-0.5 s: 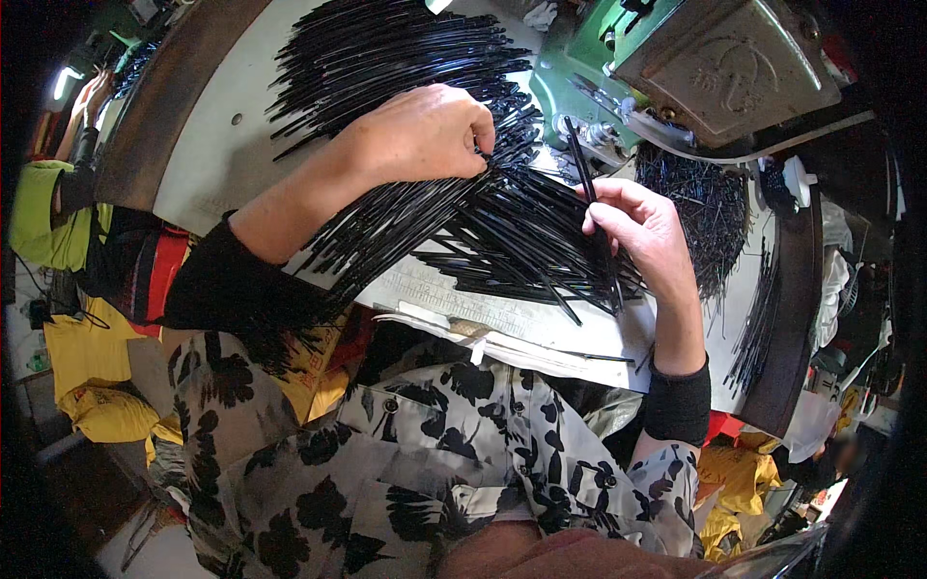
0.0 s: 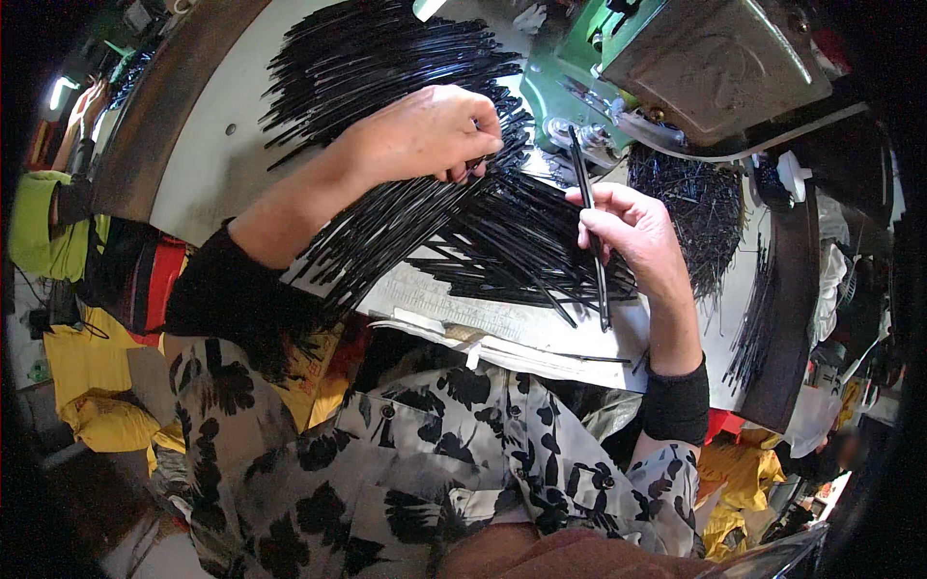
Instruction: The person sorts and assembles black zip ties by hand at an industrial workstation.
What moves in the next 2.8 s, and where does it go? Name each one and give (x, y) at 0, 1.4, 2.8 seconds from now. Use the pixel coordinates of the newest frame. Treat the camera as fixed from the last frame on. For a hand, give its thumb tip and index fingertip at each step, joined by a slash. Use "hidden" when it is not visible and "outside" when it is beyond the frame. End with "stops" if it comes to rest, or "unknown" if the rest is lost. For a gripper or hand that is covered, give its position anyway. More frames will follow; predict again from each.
left hand: (500, 146)/(488, 146) (576, 141)/(580, 134) (597, 139)/(587, 147)
right hand: (584, 212)/(573, 200) (584, 217)/(575, 192) (600, 182)/(593, 180)

